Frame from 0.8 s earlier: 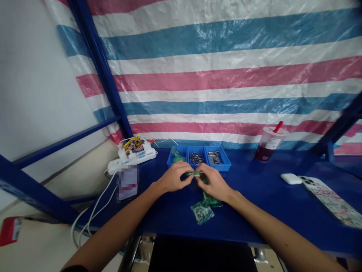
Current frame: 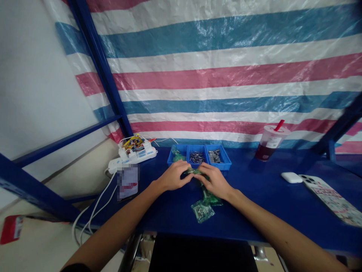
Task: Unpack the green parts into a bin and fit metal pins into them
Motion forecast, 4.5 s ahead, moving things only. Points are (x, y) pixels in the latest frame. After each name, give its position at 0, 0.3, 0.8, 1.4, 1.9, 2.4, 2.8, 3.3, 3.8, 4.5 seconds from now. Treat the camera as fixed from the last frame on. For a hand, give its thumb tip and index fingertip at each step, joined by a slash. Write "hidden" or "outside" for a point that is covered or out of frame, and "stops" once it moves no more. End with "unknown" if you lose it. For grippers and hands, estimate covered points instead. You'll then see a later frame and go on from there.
small green bag of parts: (195, 172) (194, 171) (195, 177) (197, 170) (195, 172) (194, 170) (194, 172) (180, 155) (180, 158) hidden
left hand: (193, 175)/(190, 176) (194, 174)/(188, 178) (194, 173)/(193, 177) (191, 168)/(198, 164) (192, 167)/(190, 169) (192, 167)/(190, 168) (197, 175)/(193, 175) (176, 151)/(176, 157) (176, 157)/(175, 149) (182, 159)/(185, 159)
right hand: (195, 174)/(199, 179) (195, 174)/(199, 180) (196, 175)/(195, 178) (202, 166)/(201, 169) (199, 177)/(194, 172) (197, 172)/(202, 177) (200, 170)/(199, 175) (199, 169)/(199, 173) (193, 188)/(196, 178) (195, 189)/(192, 182)

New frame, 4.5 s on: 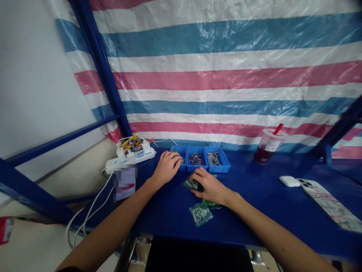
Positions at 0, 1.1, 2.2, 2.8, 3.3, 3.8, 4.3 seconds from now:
small green bag of parts: (193, 184) (196, 172) (194, 172) (195, 174) (195, 169) (195, 167) (193, 171)
left hand: (181, 160)/(184, 160) (194, 175)/(192, 172) (193, 176)/(189, 179) (192, 173)/(188, 178) (192, 171)/(187, 173) (193, 173)/(188, 176) (193, 172)/(185, 181)
right hand: (193, 191)/(191, 184) (201, 175)/(195, 166) (196, 174)/(206, 181) (194, 178)/(197, 182) (196, 175)/(199, 176) (202, 171)/(199, 164) (202, 172)/(195, 169)

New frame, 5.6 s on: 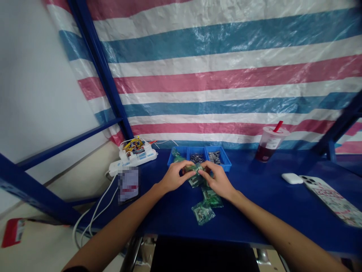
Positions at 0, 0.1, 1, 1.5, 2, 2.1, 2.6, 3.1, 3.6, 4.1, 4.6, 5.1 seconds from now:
small green bag of parts: (194, 169) (195, 168) (196, 166) (195, 168) (178, 156) (181, 159) (181, 159) (181, 159) hidden hidden hidden hidden
small green bag of parts: (195, 181) (195, 181) (195, 181) (195, 181) (195, 181) (195, 181) (194, 183) (194, 182) (195, 180) (200, 173) (196, 168) (196, 167)
left hand: (195, 173)/(194, 167) (195, 172)/(194, 165) (192, 168)/(195, 165) (194, 168)/(191, 169) (174, 154)/(174, 153) (175, 154)/(175, 150) (182, 159)/(183, 163) (182, 158)/(181, 165) (183, 160)/(185, 163) (190, 167)/(195, 162) (191, 169)/(190, 167) (192, 169)/(190, 171)
right hand: (199, 170)/(200, 172) (199, 170)/(200, 172) (200, 169)/(197, 165) (198, 170)/(200, 171) (195, 183)/(192, 180) (194, 188)/(190, 181) (196, 186)/(189, 182) (198, 185)/(191, 184) (197, 180)/(191, 180) (201, 167)/(202, 162) (201, 168)/(198, 167) (199, 170)/(200, 169)

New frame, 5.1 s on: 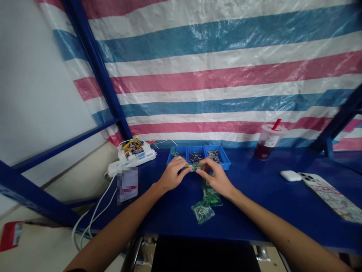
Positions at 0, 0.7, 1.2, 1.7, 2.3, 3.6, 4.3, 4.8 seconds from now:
small green bag of parts: (195, 167) (196, 171) (193, 169) (193, 165) (193, 167) (194, 166) (186, 157) (179, 159)
left hand: (191, 169)/(189, 171) (192, 172)/(193, 169) (192, 172)/(193, 166) (192, 170)/(192, 159) (191, 171)/(192, 158) (185, 166)/(194, 164) (182, 157)/(182, 160) (176, 148)/(174, 143)
right hand: (198, 170)/(199, 169) (195, 173)/(201, 177) (196, 170)/(198, 175) (197, 169)/(198, 171) (196, 170)/(199, 173) (203, 164)/(202, 162) (200, 166)/(199, 168) (199, 169)/(198, 172)

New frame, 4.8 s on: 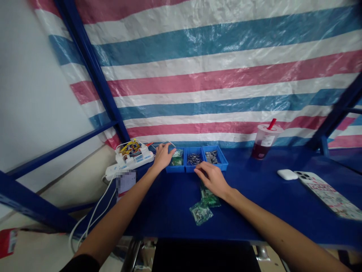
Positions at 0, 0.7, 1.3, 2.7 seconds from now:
small green bag of parts: (172, 153) (172, 151) (181, 145) (178, 154)
left hand: (174, 150)/(172, 145) (168, 152)/(171, 146) (177, 142)/(175, 140) (177, 150)/(179, 145)

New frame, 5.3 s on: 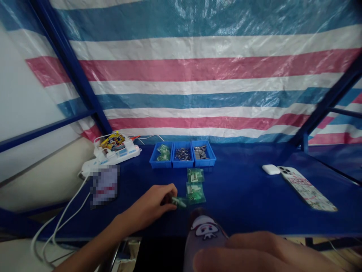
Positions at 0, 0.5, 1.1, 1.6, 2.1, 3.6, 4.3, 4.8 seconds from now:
small green bag of parts: (179, 202) (179, 165) (181, 160) (180, 163) (180, 165) (177, 164) (177, 170) (177, 167)
plastic drink cup with red straw: hidden hidden (241, 149) (251, 136) (251, 136) (249, 133) stops
left hand: (176, 207)/(175, 202) (177, 168)/(174, 165) (179, 163)/(176, 160) (179, 167)/(177, 163) (178, 168)/(178, 164) (169, 163)/(176, 162) (175, 169)/(174, 172) (175, 167)/(176, 162)

